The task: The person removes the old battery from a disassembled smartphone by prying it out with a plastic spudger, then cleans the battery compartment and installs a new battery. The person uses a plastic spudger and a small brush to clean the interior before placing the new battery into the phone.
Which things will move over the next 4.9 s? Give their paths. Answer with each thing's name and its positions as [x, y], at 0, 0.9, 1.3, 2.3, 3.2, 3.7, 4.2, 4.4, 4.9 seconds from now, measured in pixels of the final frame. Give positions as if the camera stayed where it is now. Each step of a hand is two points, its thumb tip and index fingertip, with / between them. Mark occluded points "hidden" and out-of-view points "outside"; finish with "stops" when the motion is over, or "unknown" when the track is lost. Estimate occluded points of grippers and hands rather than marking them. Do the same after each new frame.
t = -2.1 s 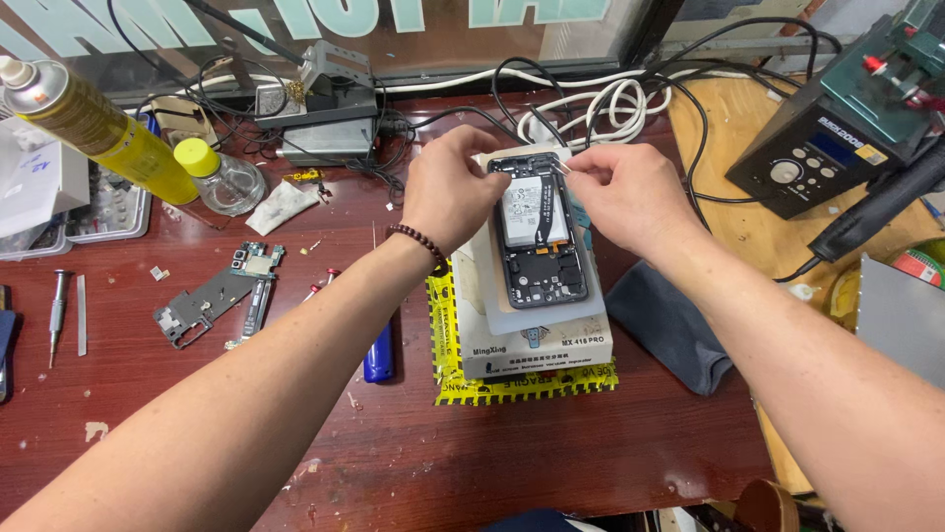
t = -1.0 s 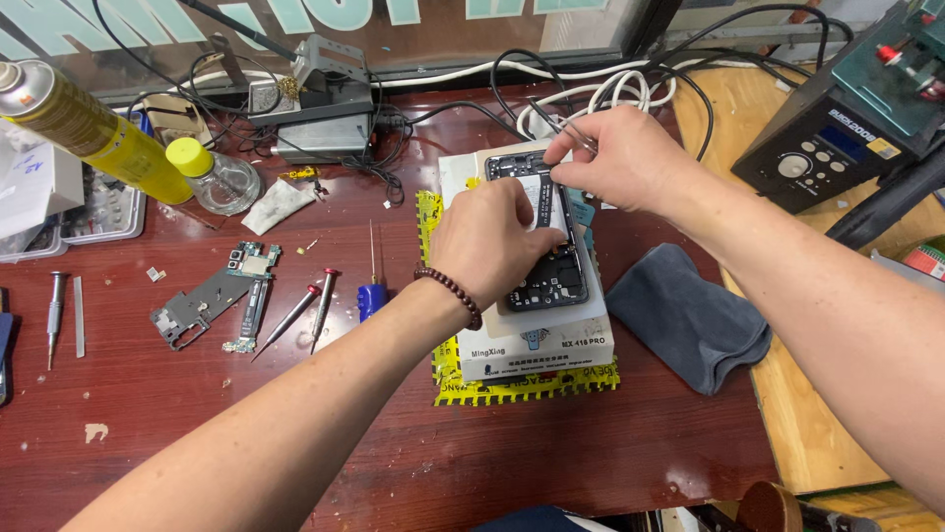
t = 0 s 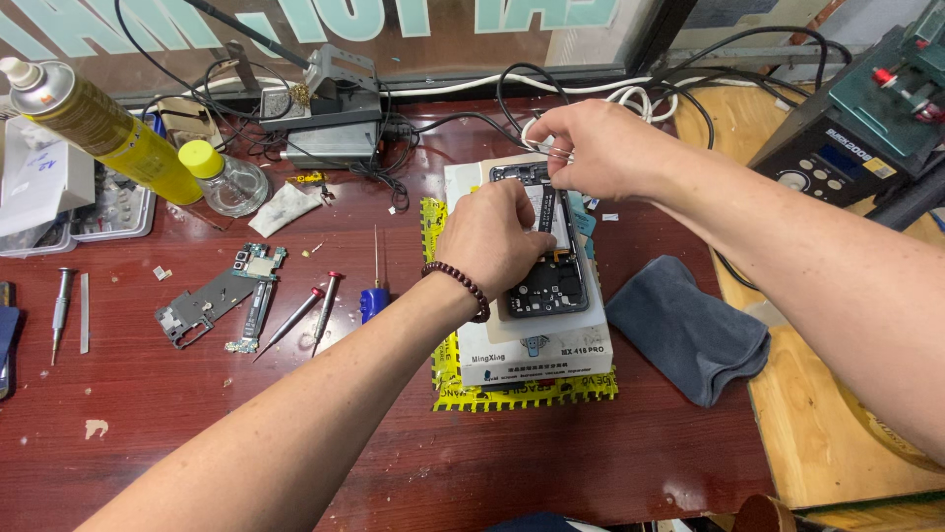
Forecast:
metal tweezers: [552, 151] [618, 99] [538, 197] [543, 211] [598, 196] [574, 203] [551, 185] [558, 212] [550, 204]
black flex ribbon cable: [548, 207] [605, 153] [484, 161] [465, 190] [259, 297] [240, 298] stops
left hand: [549, 246]/[522, 229] [534, 166]/[520, 206] [485, 153]/[492, 172] [459, 165]/[463, 173] [244, 265]/[242, 252] [532, 229]/[528, 191] [526, 167]/[522, 173] [519, 168]/[518, 177] [523, 181]/[519, 191]
right hand: [560, 178]/[533, 141] [563, 132]/[569, 123] [520, 198]/[513, 167] [504, 234]/[495, 225] [597, 134]/[558, 170] [575, 180]/[555, 194] [541, 188]/[528, 192] [545, 176]/[533, 193] [541, 196]/[536, 212]

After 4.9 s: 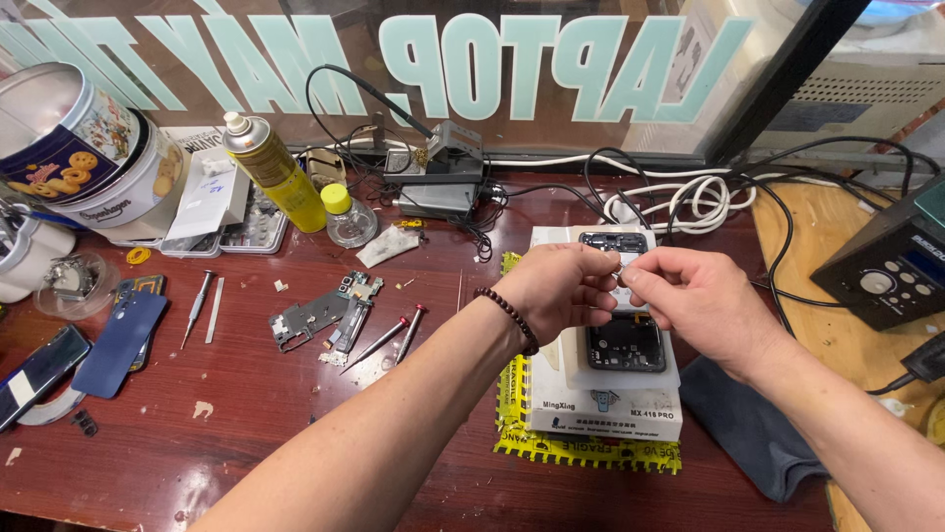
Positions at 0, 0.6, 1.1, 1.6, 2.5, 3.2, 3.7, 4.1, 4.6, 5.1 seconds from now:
metal tweezers: [638, 284] hidden hidden hidden hidden [654, 309] [676, 271] [690, 303] [677, 302] [664, 262]
left hand: [613, 259]/[608, 268] [612, 258]/[610, 275] [610, 261]/[611, 274] [609, 258]/[611, 270] [604, 257]/[600, 267] [610, 253]/[607, 265] [563, 264]/[549, 272] [573, 292]/[563, 294] [560, 283]/[555, 285] [577, 269]/[564, 235]
right hand: [630, 275]/[623, 288] [626, 278]/[614, 282] [630, 277]/[619, 288] [630, 268]/[622, 283] [621, 270]/[615, 274] [621, 270]/[615, 283] [687, 262]/[673, 276] [661, 309]/[659, 314] [656, 298]/[650, 307] [640, 266]/[642, 251]

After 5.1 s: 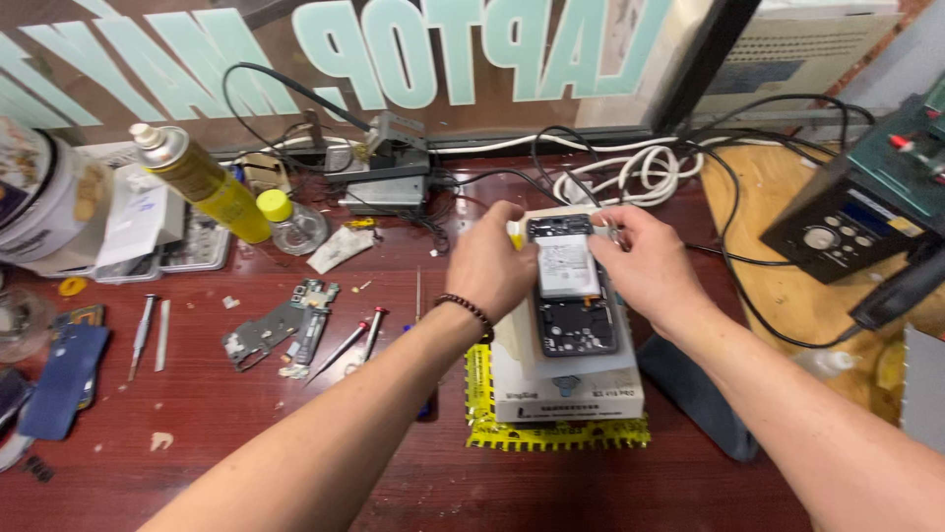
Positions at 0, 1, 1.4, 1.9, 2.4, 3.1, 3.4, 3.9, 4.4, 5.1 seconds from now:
left hand: [530, 249]/[516, 215] [553, 260]/[541, 207] stops

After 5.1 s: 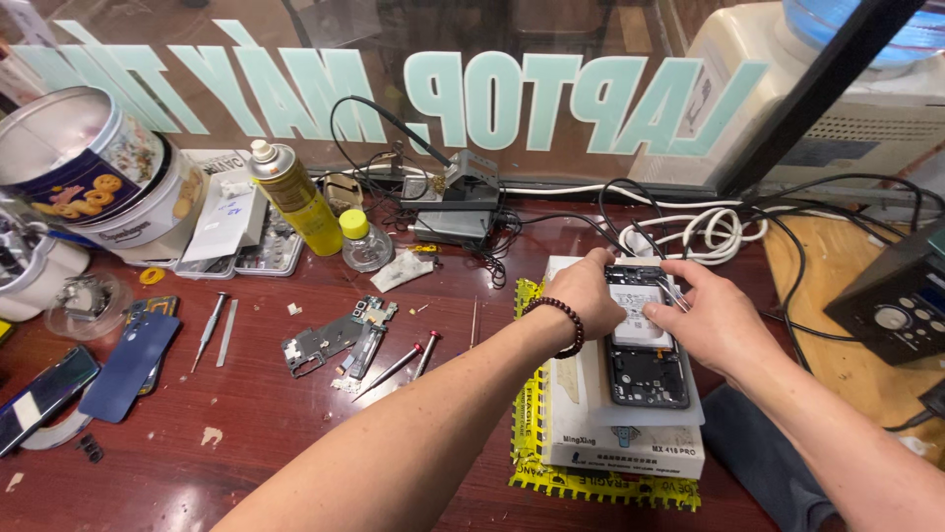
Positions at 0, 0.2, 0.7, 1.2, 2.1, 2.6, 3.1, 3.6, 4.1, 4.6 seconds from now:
metal tweezers: [673, 294] [676, 296] [710, 325] [722, 328] [628, 316] [414, 325] [149, 276] outside outside outside
left hand: [619, 314]/[607, 260] [621, 316]/[608, 261] [634, 327]/[624, 269] [637, 326]/[627, 269] [608, 285]/[598, 298] [406, 286]/[403, 302] [156, 279]/[166, 281] outside outside outside
right hand: [647, 313]/[659, 268] [650, 313]/[666, 270] [682, 337]/[690, 309] [689, 334]/[695, 341] [614, 275]/[593, 289] [400, 277]/[392, 297] [132, 274]/[134, 292] outside outside outside

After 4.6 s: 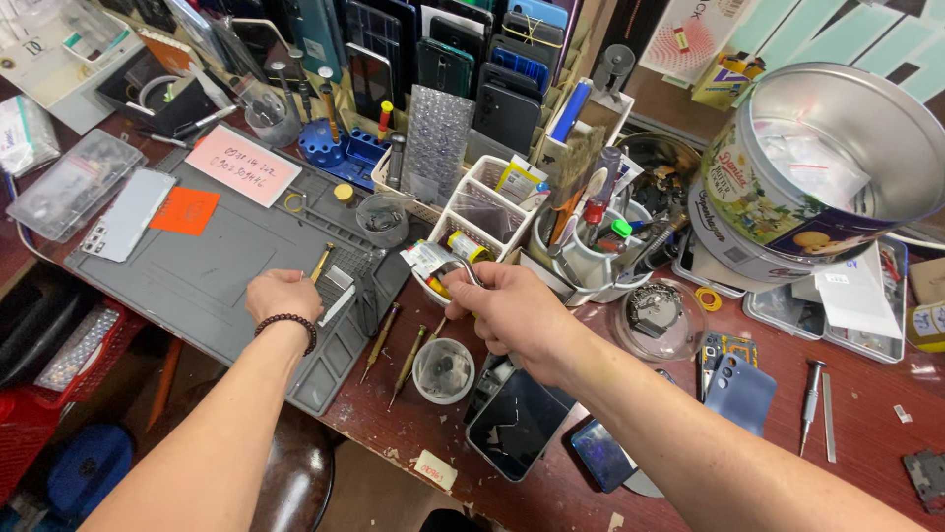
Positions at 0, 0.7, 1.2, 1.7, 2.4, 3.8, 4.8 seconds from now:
metal tweezers: [472, 275] [478, 249] [489, 326] outside outside outside outside
left hand: [307, 283]/[304, 280] [426, 230]/[430, 231] [451, 300]/[444, 300] [85, 531]/[105, 512] outside outside outside
right hand: [450, 285]/[451, 297] [447, 255]/[450, 261] [449, 322]/[452, 322] outside/[103, 509] outside outside outside

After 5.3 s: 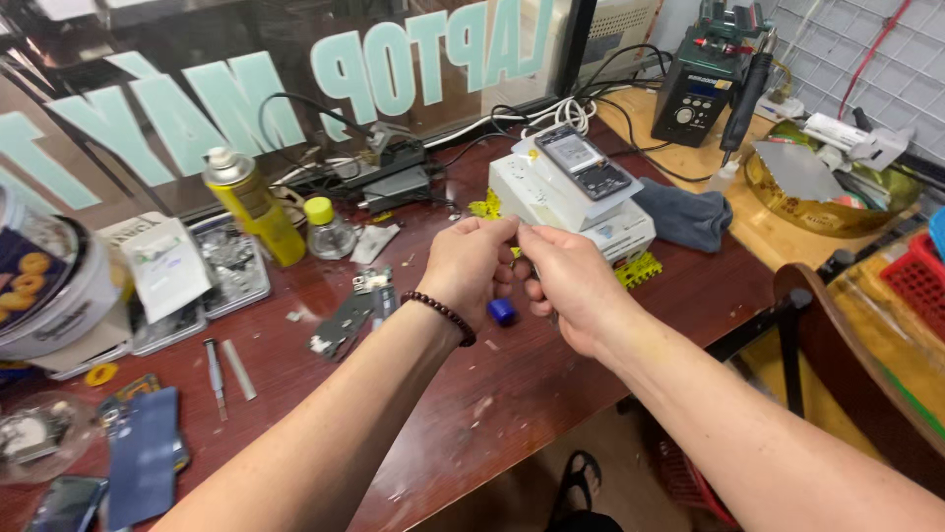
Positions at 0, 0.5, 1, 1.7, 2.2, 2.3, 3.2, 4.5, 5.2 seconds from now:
metal tweezers: [529, 266] [579, 211] [493, 304] [481, 278] stops
flat metal pry strip: [239, 369] [239, 369] [234, 346] [236, 336] [237, 330] [272, 307] [614, 83] [616, 70] [560, 79]
silver precision screwdriver: [216, 375] [216, 375] [216, 375] [216, 375] [216, 375] [216, 375] [216, 375] [216, 375] [260, 398]
left hand: [513, 226]/[507, 242] [429, 312]/[425, 317] [266, 357]/[258, 358] [208, 404]/[201, 412] [231, 355]/[217, 369] [278, 297]/[272, 306] [572, 169]/[536, 142] [477, 198]/[475, 200] [254, 402]/[235, 409]
right hand: [522, 233]/[511, 259] [556, 199]/[546, 203] [476, 286]/[473, 273] [431, 254]/[427, 256] [396, 247]/[391, 251] [382, 233]/[375, 235] [584, 126]/[573, 132] [576, 114]/[566, 125] [534, 124]/[526, 138]

